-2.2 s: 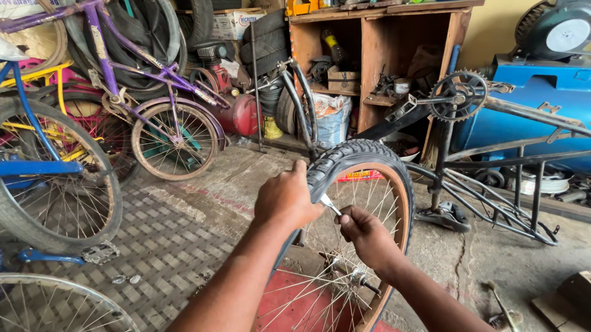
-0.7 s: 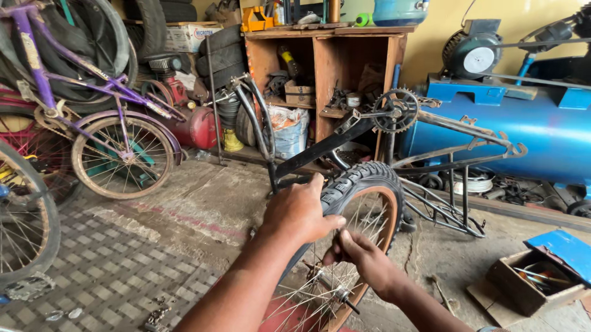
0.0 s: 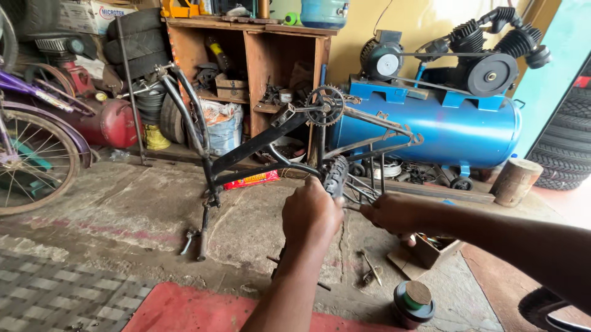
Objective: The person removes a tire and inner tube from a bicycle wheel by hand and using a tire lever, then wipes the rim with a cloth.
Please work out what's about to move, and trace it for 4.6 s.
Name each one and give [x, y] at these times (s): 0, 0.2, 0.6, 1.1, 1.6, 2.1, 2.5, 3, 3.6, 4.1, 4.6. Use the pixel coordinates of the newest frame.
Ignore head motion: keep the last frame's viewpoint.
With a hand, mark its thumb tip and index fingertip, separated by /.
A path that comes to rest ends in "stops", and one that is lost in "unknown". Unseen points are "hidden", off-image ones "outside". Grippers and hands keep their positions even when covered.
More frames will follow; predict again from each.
bicycle wheel with black knobby tire and copper rim: [319, 231] [313, 226] [301, 242] [274, 245] [264, 244] [246, 245] [233, 251] [242, 259] [232, 250] [239, 252] [220, 244]
metal tire lever: [355, 208] [346, 203] [329, 190] [290, 172] [291, 155] [292, 137] [293, 122] [274, 170] [216, 230] [226, 225] [230, 206]
left hand: [340, 201]/[318, 196] [327, 194]/[311, 197] [308, 186]/[295, 190] [271, 187]/[260, 194] [257, 184]/[241, 184] [234, 185]/[220, 180] [213, 199]/[198, 186] [189, 239]/[163, 197] [178, 246]/[155, 216] [212, 233]/[179, 208] [215, 214]/[193, 185]
right hand: [361, 206]/[384, 229] [353, 201]/[376, 221] [336, 187]/[351, 192] [306, 153]/[308, 154] [274, 143]/[276, 141] [263, 220]/[263, 221] [317, 151]/[314, 143] [273, 189]/[263, 187] [229, 239]/[225, 237] [232, 232]/[225, 237] [231, 215]/[227, 224]

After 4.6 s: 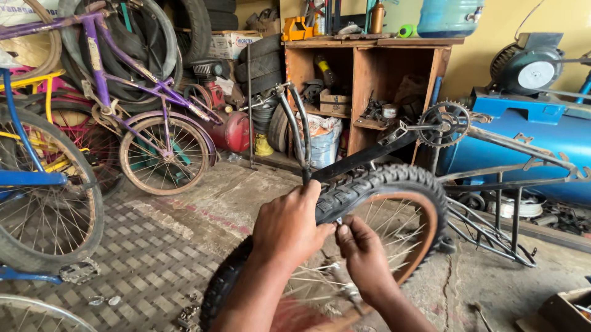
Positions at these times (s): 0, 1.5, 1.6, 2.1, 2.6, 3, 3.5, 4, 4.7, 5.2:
bicycle wheel with black knobby tire and copper rim: [332, 261] [352, 277] [343, 271] [318, 263] [297, 264] [279, 266] [276, 270] [288, 268] stops
metal tire lever: [340, 222] hidden hidden [346, 218] [309, 209] [283, 199] [273, 222] [262, 247] [266, 254] [301, 298]
left hand: [330, 229]/[312, 197] [369, 225]/[359, 235] [374, 222]/[358, 210] [331, 206]/[301, 199] [282, 208]/[257, 206] [258, 214]/[234, 213] [249, 216]/[228, 206] [248, 208]/[229, 209] [264, 202]/[235, 205] [258, 208]/[234, 213]
right hand: [340, 231]/[335, 240] [401, 227]/[409, 236] [401, 229]/[408, 236] [354, 225]/[355, 226] [324, 210]/[332, 213] [303, 198]/[302, 198] [296, 217]/[298, 221] [258, 265]/[251, 276] [260, 262]/[254, 270] [324, 314]/[320, 310]

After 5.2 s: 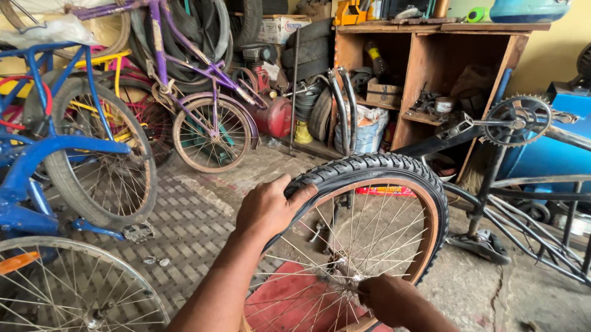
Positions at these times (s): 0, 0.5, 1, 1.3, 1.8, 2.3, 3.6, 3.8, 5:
bicycle wheel with black knobby tire and copper rim: [342, 254] [368, 263] [372, 270] [375, 272] [377, 257] [387, 270] [383, 256] [378, 250] [353, 245]
left hand: [315, 189]/[289, 193] [338, 191]/[314, 193] [345, 194]/[333, 201] [345, 195]/[321, 210] [350, 229]/[320, 188] [360, 259]/[338, 212] [366, 219]/[334, 178] [354, 194]/[328, 168] [319, 208]/[307, 173]
right hand: [367, 303]/[362, 299] [333, 209]/[350, 174] [345, 218]/[359, 198] [349, 211]/[360, 204] [359, 232]/[352, 166] [376, 252]/[371, 213] [366, 210]/[354, 172] [340, 255]/[342, 230] outside

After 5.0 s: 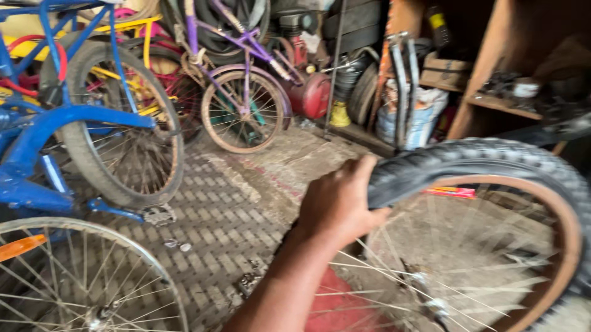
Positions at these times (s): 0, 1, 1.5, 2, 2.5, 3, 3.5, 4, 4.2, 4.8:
bicycle wheel with black knobby tire and copper rim: [429, 263] [450, 293] [456, 293] [476, 302] [481, 303] outside [481, 309] [426, 294] [426, 301] [422, 326]
metal tire lever: hidden [428, 240] [440, 236] [454, 241] [481, 239] hidden hidden hidden hidden hidden
left hand: [383, 208]/[370, 162] [406, 235]/[387, 188] [420, 236]/[404, 189] [447, 240]/[435, 194] [459, 245]/[448, 184] [545, 291]/[500, 222] [463, 235]/[451, 195] [387, 233]/[369, 183] [369, 229]/[355, 195] [406, 256]/[411, 183]
right hand: outside [435, 257]/[429, 262] [441, 254]/[428, 259] [455, 249]/[445, 256] [496, 249]/[482, 250] outside outside outside/[466, 293] [517, 242]/[582, 167] [430, 249]/[454, 174]

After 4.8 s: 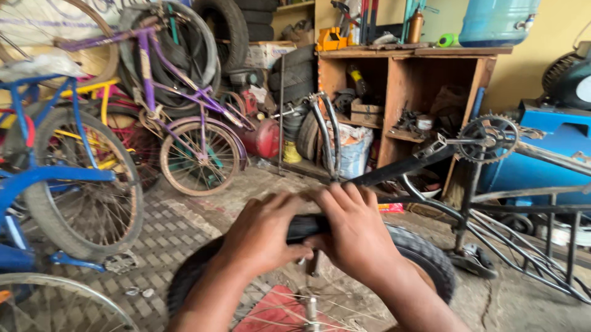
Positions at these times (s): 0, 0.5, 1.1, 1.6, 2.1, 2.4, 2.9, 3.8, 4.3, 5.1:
bicycle wheel with black knobby tire and copper rim: [312, 290] [299, 291] [303, 298] [328, 288] [312, 289] [327, 290] [326, 284] [336, 273] [317, 264] [306, 268]
left hand: [305, 251]/[300, 202] [294, 240]/[279, 210] [264, 249]/[249, 221] [313, 244]/[297, 203] [281, 232]/[270, 214] [334, 245]/[315, 202] [290, 232]/[269, 199] [317, 232]/[305, 196] [285, 227]/[273, 212] [272, 232]/[263, 222]
right hand: [314, 241]/[318, 193] [371, 249]/[382, 217] [376, 251]/[387, 212] [336, 211]/[346, 186] [391, 251]/[407, 210] [354, 223]/[370, 171] [407, 237]/[421, 221] [369, 230]/[376, 190] [299, 249]/[295, 243] [280, 253]/[276, 245]

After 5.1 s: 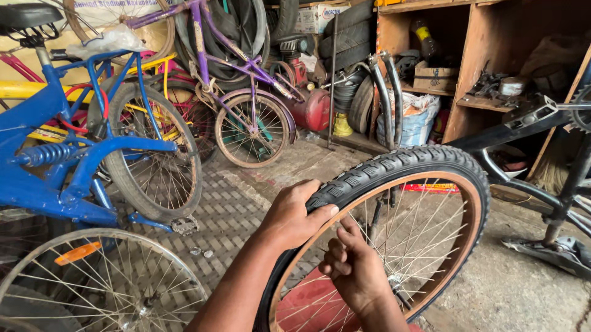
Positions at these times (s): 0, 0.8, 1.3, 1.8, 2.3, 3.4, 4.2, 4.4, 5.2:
bicycle wheel with black knobby tire and copper rim: [371, 251] [388, 255] [386, 255] [389, 257] [372, 260] [424, 267] [451, 264] [440, 266] [369, 252]
left hand: [333, 209]/[322, 198] [357, 208]/[346, 192] [360, 210]/[348, 192] [364, 213]/[352, 194] [260, 227]/[249, 208] [459, 206]/[444, 170] [533, 187]/[524, 169] [506, 188]/[502, 175] [347, 177]/[333, 180]
right hand: [340, 232]/[335, 222] [372, 219]/[383, 161] [375, 223]/[386, 161] [380, 220]/[387, 163] [351, 225]/[364, 173] outside outside outside [405, 194]/[403, 192]

